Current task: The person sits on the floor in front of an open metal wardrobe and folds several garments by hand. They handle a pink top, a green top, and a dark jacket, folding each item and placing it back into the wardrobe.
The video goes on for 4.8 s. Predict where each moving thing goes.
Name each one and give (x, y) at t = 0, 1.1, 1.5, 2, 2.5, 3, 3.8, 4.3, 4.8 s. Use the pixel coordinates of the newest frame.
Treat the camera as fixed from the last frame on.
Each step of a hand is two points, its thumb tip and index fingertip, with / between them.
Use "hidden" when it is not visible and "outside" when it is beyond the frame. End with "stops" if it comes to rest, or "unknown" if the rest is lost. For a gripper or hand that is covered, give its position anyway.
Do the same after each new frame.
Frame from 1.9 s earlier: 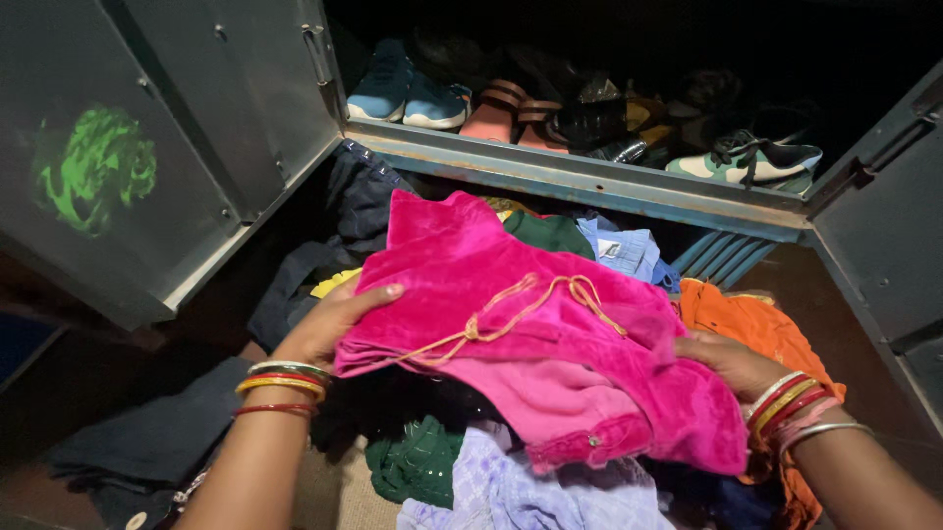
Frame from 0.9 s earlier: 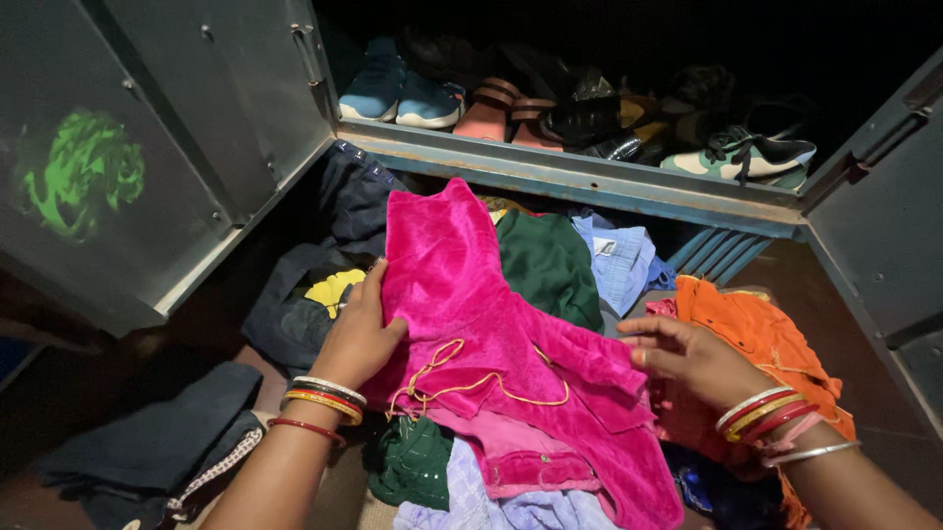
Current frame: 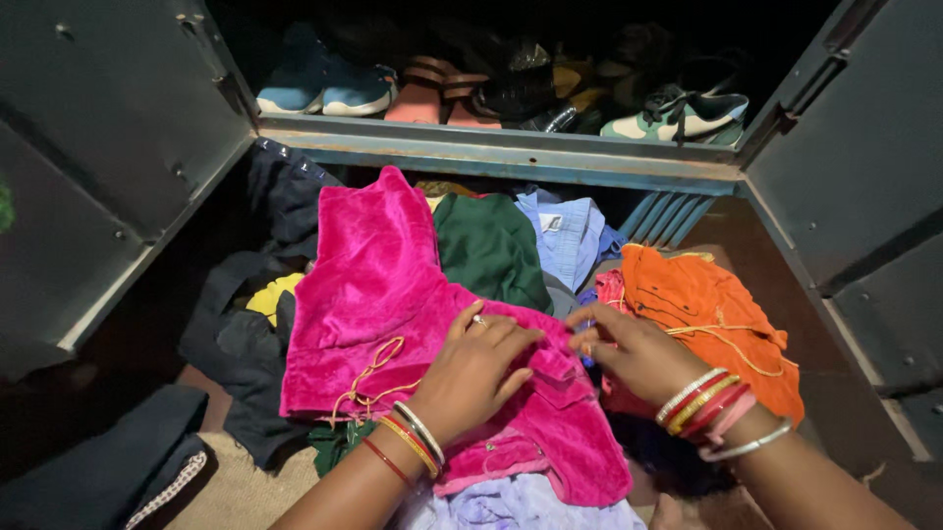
pink velvet blouse: (435, 331) (433, 319) (429, 320) (431, 319) (432, 317) (432, 316) (428, 319) (419, 313) (468, 352)
left hand: (531, 374)/(539, 338) (524, 363)/(529, 346) (519, 361)/(522, 348) (523, 354)/(519, 342) (525, 353)/(517, 345) (530, 366)/(535, 348) (523, 364)/(529, 348) (512, 355)/(519, 343) (479, 310)/(481, 297)
right hand: (595, 349)/(576, 333) (564, 357)/(541, 335) (565, 335)/(551, 322) (567, 328)/(571, 312) (545, 365)/(543, 352) (569, 336)/(566, 308) (570, 349)/(561, 338) (577, 356)/(562, 356) (595, 405)/(562, 392)

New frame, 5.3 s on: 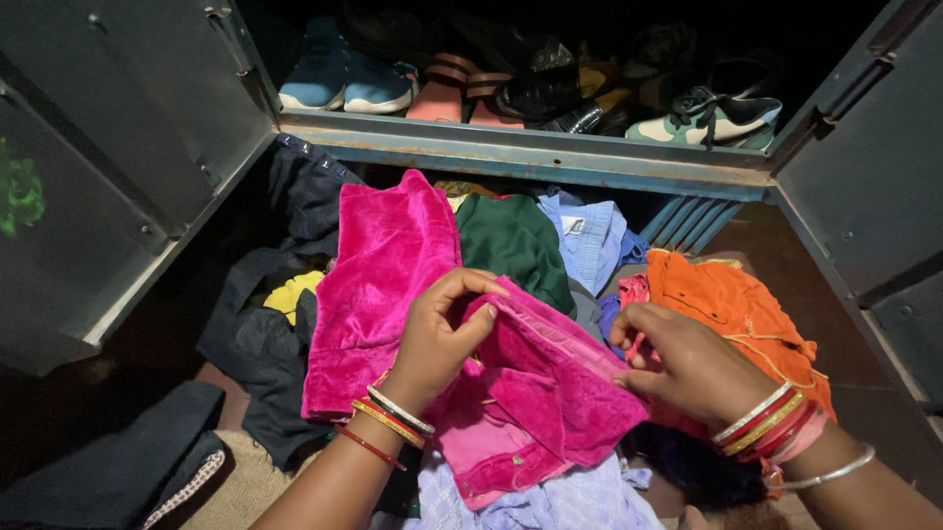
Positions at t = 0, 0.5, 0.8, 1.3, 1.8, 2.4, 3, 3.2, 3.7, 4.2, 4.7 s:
pink velvet blouse: (494, 353) (492, 352) (492, 351) (491, 352) (486, 354) (478, 350) (473, 350) (472, 351) (500, 369) (490, 333) (478, 340)
left hand: (493, 312)/(498, 300) (482, 305)/(488, 291) (480, 300)/(485, 287) (478, 293)/(482, 282) (481, 293)/(485, 281) (475, 286)/(478, 273) (473, 283)/(478, 270) (475, 281)/(477, 269) (529, 319)/(527, 287) (442, 276)/(441, 240) (347, 294)/(356, 293)
right hand: (622, 377)/(620, 349) (619, 380)/(617, 363) (621, 400)/(615, 383) (606, 377)/(596, 374) (601, 383)/(597, 369) (598, 380)/(592, 368) (584, 413)/(580, 380) (586, 391)/(587, 369) (612, 386)/(597, 332) (615, 303)/(597, 307) (609, 326)/(587, 332)

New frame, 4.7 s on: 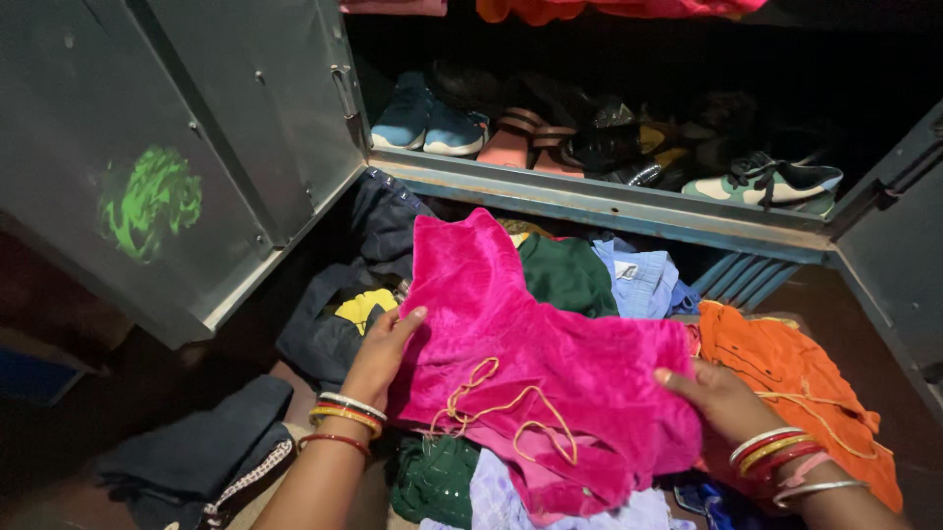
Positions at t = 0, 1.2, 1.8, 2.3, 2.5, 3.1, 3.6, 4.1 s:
pink velvet blouse: (533, 368) (570, 360) (622, 122) (599, 357) (589, 361) (583, 371) stops
left hand: (420, 311)/(425, 311) (447, 355)/(456, 325) (414, 94)/(398, 26) (472, 375)/(479, 307) (473, 382)/(448, 329) (454, 288)/(442, 287) (462, 242)/(457, 242) (479, 221)/(492, 224)
right hand: (662, 370)/(639, 374) (712, 371)/(689, 356) (847, 119)/(808, 125) (741, 362)/(730, 348) (743, 392)/(728, 361) (719, 402)/(701, 382) (712, 405)/(706, 388) (711, 403)/(693, 383)

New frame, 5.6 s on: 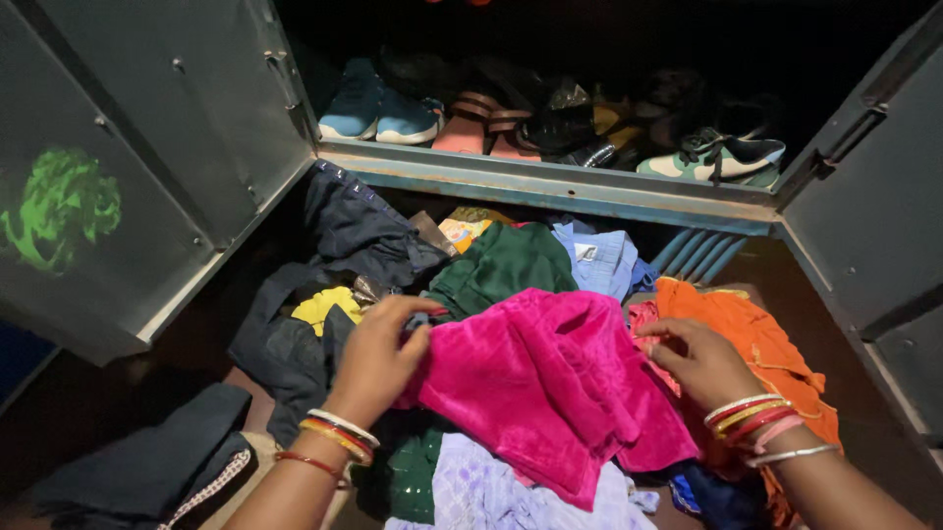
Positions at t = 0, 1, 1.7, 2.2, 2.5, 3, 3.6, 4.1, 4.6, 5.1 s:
pink velvet blouse: (538, 380) (535, 383) (552, 409) (729, 390) (822, 403) (810, 431) (757, 408) (749, 380) stops
dark green blouse with red trim: (508, 265) (508, 265) (508, 265) (508, 265) (508, 265) (508, 265) (508, 265) (508, 265) (508, 265) (494, 311)
left hand: (427, 333)/(435, 313) (479, 379)/(464, 315) (510, 385)/(540, 360) (588, 274)/(650, 180) (739, 230)/(798, 167) (782, 408)/(760, 332) (641, 370)/(650, 316) (457, 354)/(455, 322) (467, 372)/(472, 297) (470, 339)/(477, 324)
right hand: (641, 349)/(637, 335) (593, 400)/(587, 365) (583, 404)/(573, 300) (719, 328)/(696, 250) (854, 312)/(890, 228) (792, 338)/(776, 295) (693, 356)/(685, 319) (626, 397)/(611, 347) (556, 400)/(542, 340) (577, 409)/(557, 338)

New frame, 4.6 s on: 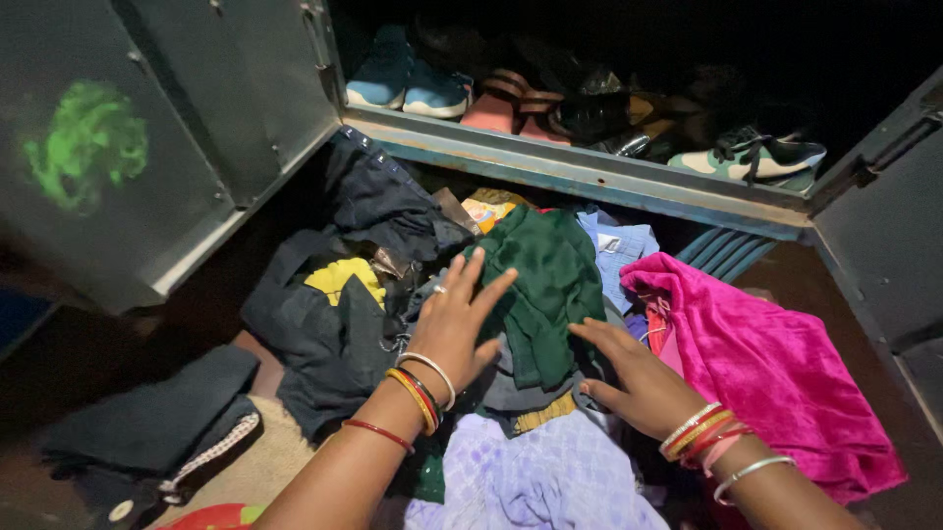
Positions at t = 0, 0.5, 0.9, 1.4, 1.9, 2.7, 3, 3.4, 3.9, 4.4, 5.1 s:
dark green blouse with red trim: (542, 287) (548, 290) (571, 322) (618, 323) (589, 330) (561, 319) (591, 341) (558, 280) (572, 163) (565, 54) (516, 310)
left hand: (491, 349)/(509, 274) (501, 316)/(510, 301) (578, 381)/(581, 348) (446, 274)/(459, 257) (555, 343)/(557, 280) (551, 377)/(573, 358) (486, 281)/(489, 262) (374, 192)/(378, 166) (265, 27)/(276, 36) outside (404, 316)/(411, 347)
right hand: (581, 388)/(573, 326) (609, 400)/(595, 326) (579, 389)/(580, 322) (696, 310)/(677, 313) (629, 342)/(613, 330) (593, 368)/(593, 320) (701, 306)/(698, 279) (788, 253)/(769, 239) (910, 134)/(885, 116) outside/(900, 22) (660, 383)/(660, 373)

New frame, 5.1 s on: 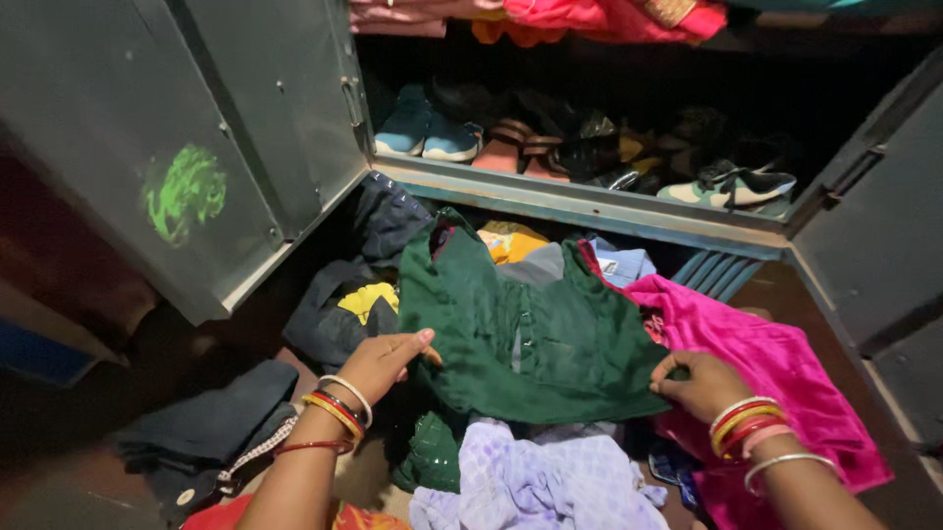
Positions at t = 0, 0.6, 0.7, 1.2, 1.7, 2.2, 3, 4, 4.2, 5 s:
left hand: (425, 334)/(431, 362) (422, 380)/(418, 352) (420, 399)/(433, 349) (530, 407)/(560, 405) (558, 406)/(560, 386) (548, 393)/(556, 368) (518, 344)/(518, 337) (489, 314)/(491, 305) (483, 313)/(486, 306) (476, 309)/(482, 302)
right hand: (660, 388)/(660, 379) (663, 397)/(659, 380) (669, 399)/(660, 377) (617, 347)/(623, 318) (585, 392)/(573, 361) (574, 394)/(566, 374) (597, 380)/(591, 375) (619, 360)/(624, 349) (629, 356)/(634, 350) (586, 396)/(608, 362)

